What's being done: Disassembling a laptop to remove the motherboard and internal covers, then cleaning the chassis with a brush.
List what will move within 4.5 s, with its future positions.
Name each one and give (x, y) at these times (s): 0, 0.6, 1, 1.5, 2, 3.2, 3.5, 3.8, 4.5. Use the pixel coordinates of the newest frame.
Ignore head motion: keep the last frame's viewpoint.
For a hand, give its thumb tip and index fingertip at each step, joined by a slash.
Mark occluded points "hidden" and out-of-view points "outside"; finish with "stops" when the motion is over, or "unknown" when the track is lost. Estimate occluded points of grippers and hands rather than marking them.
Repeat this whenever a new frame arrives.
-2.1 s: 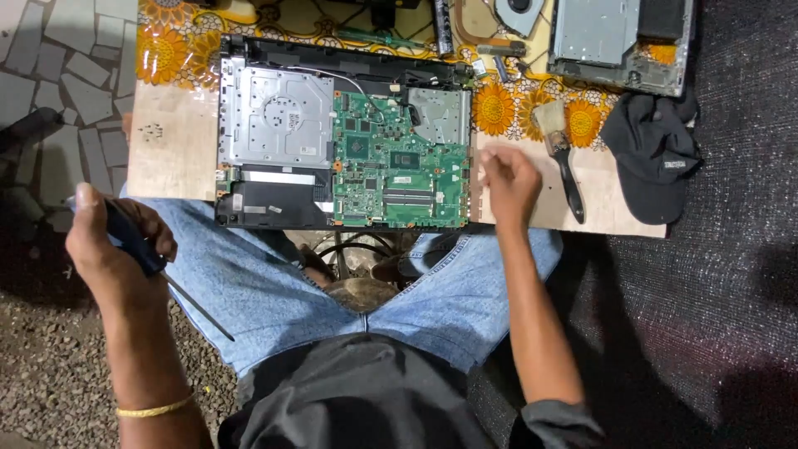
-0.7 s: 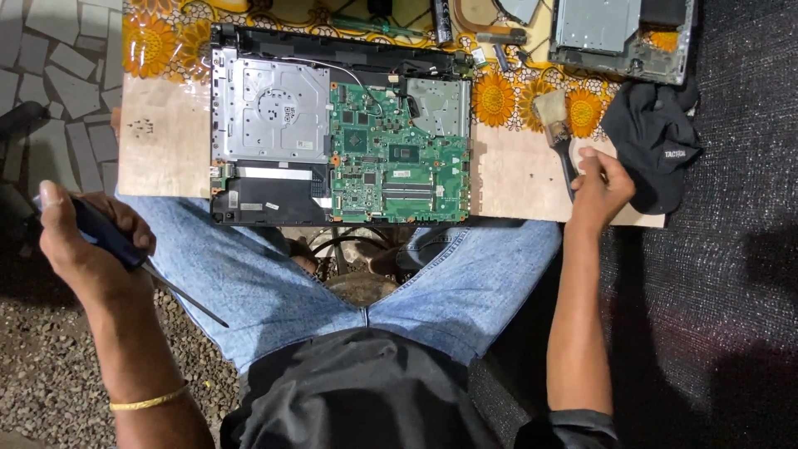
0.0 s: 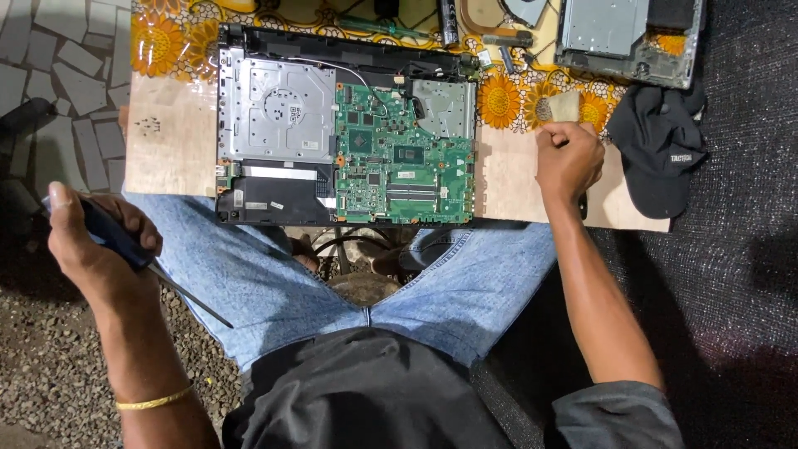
blue-handled screwdriver: (138, 257) (134, 253) (137, 243) (180, 231) (183, 232) (174, 227) (170, 228) (165, 228) (156, 233)
green motherboard: (400, 158) (400, 158) (400, 158) (389, 170) (390, 170) (577, 237) (556, 176) (620, 125) outside
black-handled paintbrush: (567, 127) (568, 134) (569, 145) stops
left hand: (52, 197)/(104, 226) (46, 193)/(104, 224) (96, 181)/(122, 210) (201, 204)/(191, 198) (209, 205)/(190, 195) (197, 198)/(193, 199) (194, 201)/(188, 203) (187, 200)/(184, 204) (175, 204)/(171, 203)
right hand: (546, 135)/(542, 134) (568, 138)/(574, 129) (531, 180)/(536, 168) (440, 218)/(463, 191) (450, 214)/(469, 191) (637, 285)/(628, 264) (600, 244)/(600, 229) (638, 210)/(632, 195) (618, 69)/(603, 68)

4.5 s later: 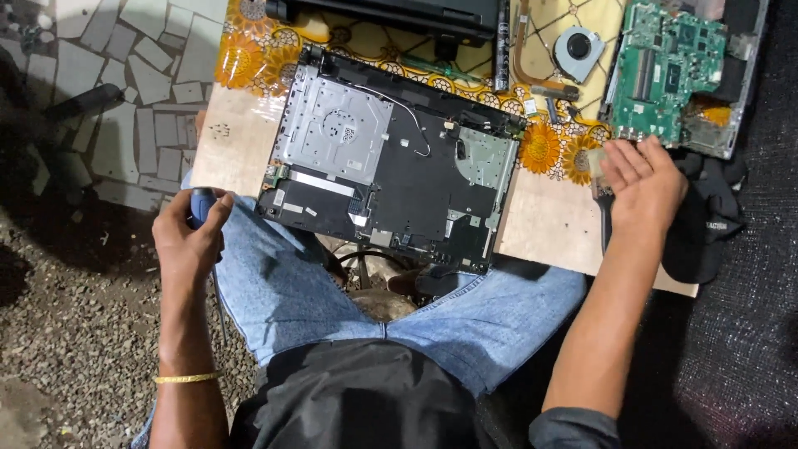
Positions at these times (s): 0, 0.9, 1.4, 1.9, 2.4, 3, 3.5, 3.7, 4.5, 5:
blue-handled screwdriver: (204, 224) (239, 220) (239, 221) (237, 220) (236, 218) (239, 218) stops
green motherboard: (663, 69) (634, 150) stops
thin black cover sheet: (411, 217) (411, 217) (411, 217) (411, 217) (411, 217) (405, 229) (523, 192) (540, 165) (488, 168) (490, 170)
left hand: (227, 201)/(222, 199) (273, 203)/(253, 197) (276, 203)/(254, 199) stops
right hand: (655, 143)/(641, 139) (482, 255)/(502, 240) (482, 260)/(487, 248) (423, 252)/(445, 233) (428, 228)/(452, 208) (441, 213)/(449, 219) (568, 203)/(571, 205) (571, 189)/(576, 192) (518, 192)/(526, 190) (515, 192)/(528, 190)

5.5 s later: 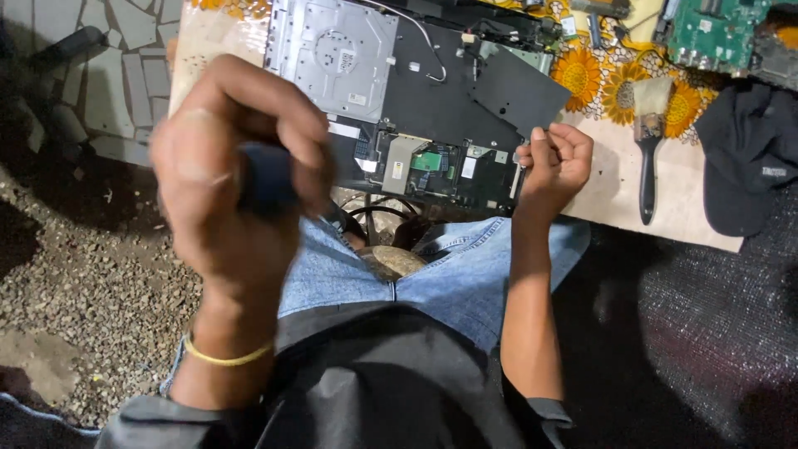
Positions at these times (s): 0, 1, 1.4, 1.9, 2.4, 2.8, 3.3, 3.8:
blue-handled screwdriver: (272, 181) (426, 158) (437, 166) (450, 177) (446, 193) (448, 177) (450, 232) (323, 100)
left hand: (211, 131)/(315, 124) (437, 97)/(462, 135) (466, 145)/(483, 180) (455, 185)/(480, 186) (503, 206)/(455, 187) (493, 195)/(474, 171) (428, 267)/(482, 255) (310, 21)/(325, 80)

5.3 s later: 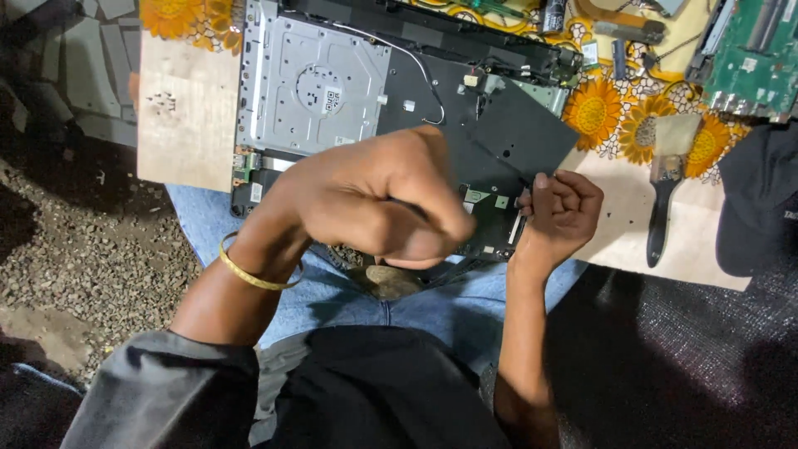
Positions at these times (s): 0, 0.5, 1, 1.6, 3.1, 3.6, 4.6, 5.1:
blue-handled screwdriver: hidden (386, 253) (364, 207) (378, 188) (389, 214) (383, 202) (384, 214) (360, 198)
left hand: (413, 252)/(369, 234) (404, 265)/(420, 244) (427, 199)/(428, 200) (402, 218)/(423, 195) (372, 229)/(347, 231) (350, 201)/(318, 203) (380, 214)/(350, 224) (321, 231)/(303, 248)

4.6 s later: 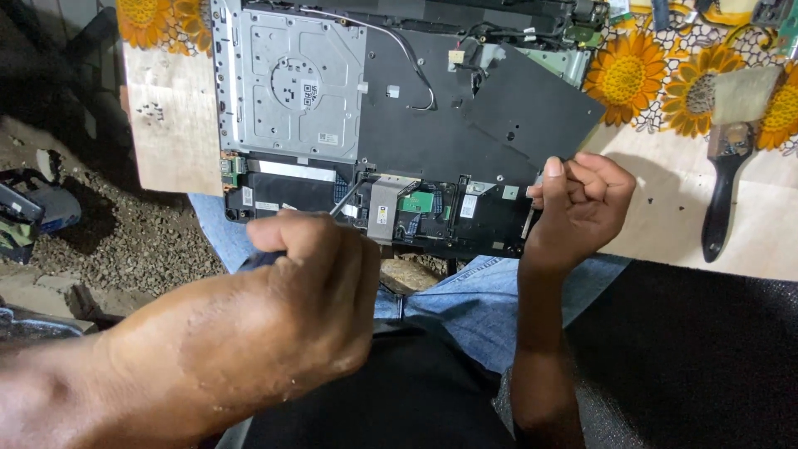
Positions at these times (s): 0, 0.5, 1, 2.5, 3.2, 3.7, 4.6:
blue-handled screwdriver: (312, 233) (307, 211) (250, 237) (286, 258) (289, 255) stops
thin black cover sheet: (536, 112) (536, 114) (531, 115) (475, 124) (453, 150) (448, 149) (433, 164)
left hand: (306, 234)/(267, 250) (261, 251)/(241, 271) (283, 205)/(270, 207) (295, 267)/(289, 266) (297, 260)/(291, 260) stops
right hand: (555, 165)/(588, 161) (558, 166)/(591, 164) (555, 168)/(587, 166) (500, 188)/(526, 151) (479, 204)/(492, 180) (465, 198)/(480, 181) (460, 190)/(471, 168)

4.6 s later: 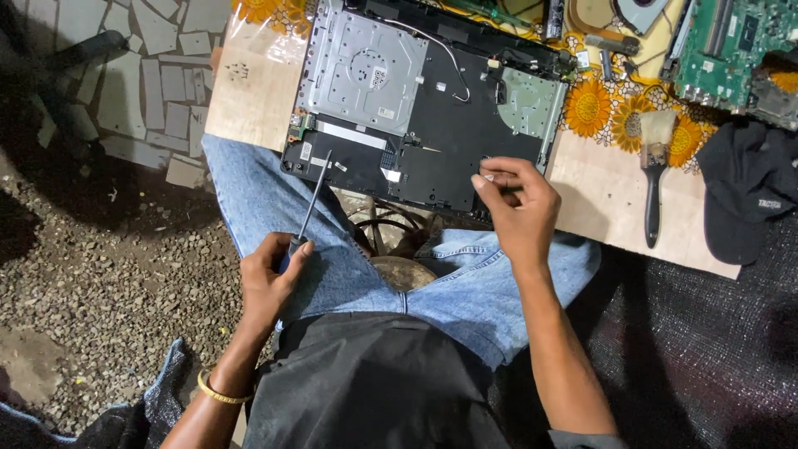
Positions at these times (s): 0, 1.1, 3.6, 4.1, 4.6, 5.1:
blue-handled screwdriver: (299, 239) (296, 237) (284, 236) (269, 206) (277, 73) (280, 74)
left hand: (309, 245)/(300, 247) (307, 241)/(300, 246) (300, 236)/(288, 247) (287, 213)/(271, 203) (277, 99)/(261, 90) (237, 57)/(242, 73)
right hand: (476, 178)/(486, 163) (451, 158)/(456, 154) unknown

